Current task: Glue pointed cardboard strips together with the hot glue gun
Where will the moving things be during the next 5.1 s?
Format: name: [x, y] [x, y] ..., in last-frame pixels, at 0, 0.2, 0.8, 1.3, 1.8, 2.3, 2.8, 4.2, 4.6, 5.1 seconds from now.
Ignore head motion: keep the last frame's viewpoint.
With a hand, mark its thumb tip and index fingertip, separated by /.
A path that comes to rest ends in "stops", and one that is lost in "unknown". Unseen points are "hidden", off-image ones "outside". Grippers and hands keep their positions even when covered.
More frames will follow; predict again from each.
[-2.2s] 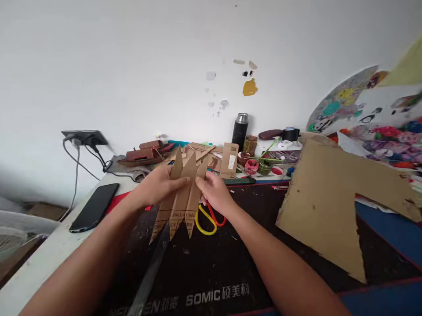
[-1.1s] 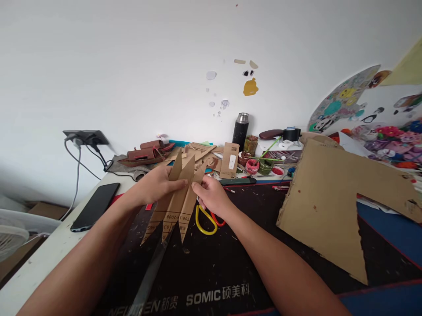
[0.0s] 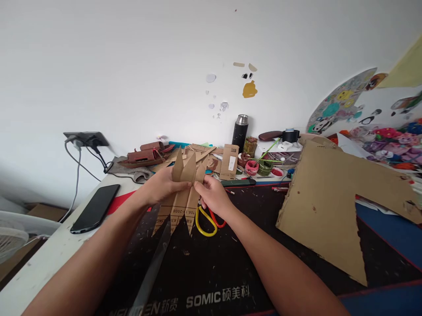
left hand: [194, 183]/[195, 176] [194, 181]/[196, 174] [192, 183]/[194, 176] [193, 181]/[195, 174] [188, 180]/[187, 175] [186, 183]/[187, 177] [187, 182]/[188, 177] [190, 185]/[193, 179] [188, 186]/[192, 181] [186, 188]/[190, 185]
right hand: [192, 182]/[195, 186] [191, 183]/[195, 186] [191, 185]/[193, 187] [191, 182]/[195, 185] [188, 187]/[192, 190] [186, 188]/[190, 192] [188, 187]/[192, 192] [189, 186]/[194, 189] [190, 186]/[191, 190] [188, 187]/[188, 191]

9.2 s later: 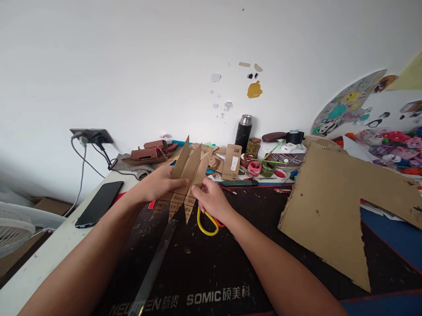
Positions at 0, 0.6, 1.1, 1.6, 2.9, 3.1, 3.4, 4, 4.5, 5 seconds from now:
left hand: [191, 181]/[190, 183] [190, 181]/[188, 185] [191, 177]/[188, 179] [191, 178]/[190, 175] [188, 180]/[186, 181] [190, 181]/[187, 185] [192, 177]/[189, 179] [188, 176]/[185, 175] [191, 176]/[186, 179] [190, 179]/[188, 180]

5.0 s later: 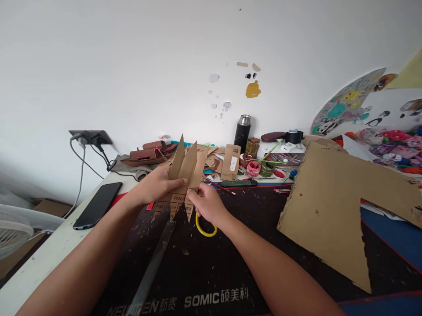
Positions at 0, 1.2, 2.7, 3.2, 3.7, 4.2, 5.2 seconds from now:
three-pointed cardboard cutout: [185, 180] [181, 198] [183, 198] [180, 198] [183, 197] [182, 195] [182, 189]
left hand: [188, 180]/[186, 180] [192, 184]/[196, 178] [194, 180]/[189, 181] [190, 180]/[187, 179] [193, 179]/[190, 180] [190, 177]/[188, 174] [189, 173]/[190, 174]
right hand: [185, 191]/[192, 196] [194, 179]/[200, 187] [195, 178]/[196, 184] [189, 182]/[193, 186] [194, 181]/[193, 184] [191, 183]/[190, 186] [190, 186]/[191, 190]

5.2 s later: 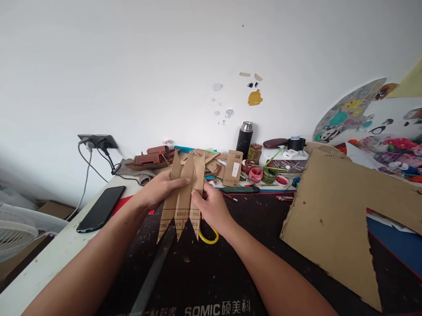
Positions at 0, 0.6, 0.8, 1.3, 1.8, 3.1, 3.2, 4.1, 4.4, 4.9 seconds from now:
three-pointed cardboard cutout: [185, 194] [190, 191] [189, 193] [185, 191] [189, 184] [200, 193] [201, 193] stops
left hand: [193, 179]/[193, 179] [192, 186]/[191, 187] [195, 185]/[193, 185] [192, 184]/[189, 184] [192, 176]/[195, 171] [194, 195]/[193, 190] [194, 194]/[194, 190] [202, 194]/[201, 192] [210, 203]/[203, 194] [207, 210]/[203, 190]
right hand: [193, 191]/[193, 195] [194, 192]/[194, 194] [195, 190]/[194, 193] [192, 195]/[199, 201] [196, 190]/[199, 198] [196, 183]/[191, 181] [197, 183]/[193, 179] [206, 178]/[199, 171] [211, 176]/[202, 167] [207, 177]/[197, 173]

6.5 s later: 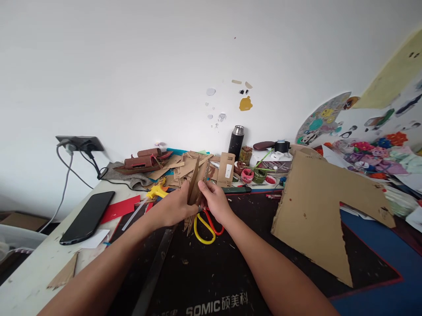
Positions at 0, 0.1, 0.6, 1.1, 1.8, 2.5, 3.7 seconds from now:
three-pointed cardboard cutout: [194, 193] [194, 193] [194, 193] [194, 192] [194, 191] [192, 188] [194, 180]
right hand: [199, 180]/[199, 193] [199, 180]/[200, 193] [199, 181]/[199, 193] [201, 179]/[200, 192] [215, 170]/[198, 178] [206, 175]/[196, 187] [195, 193]/[195, 196]

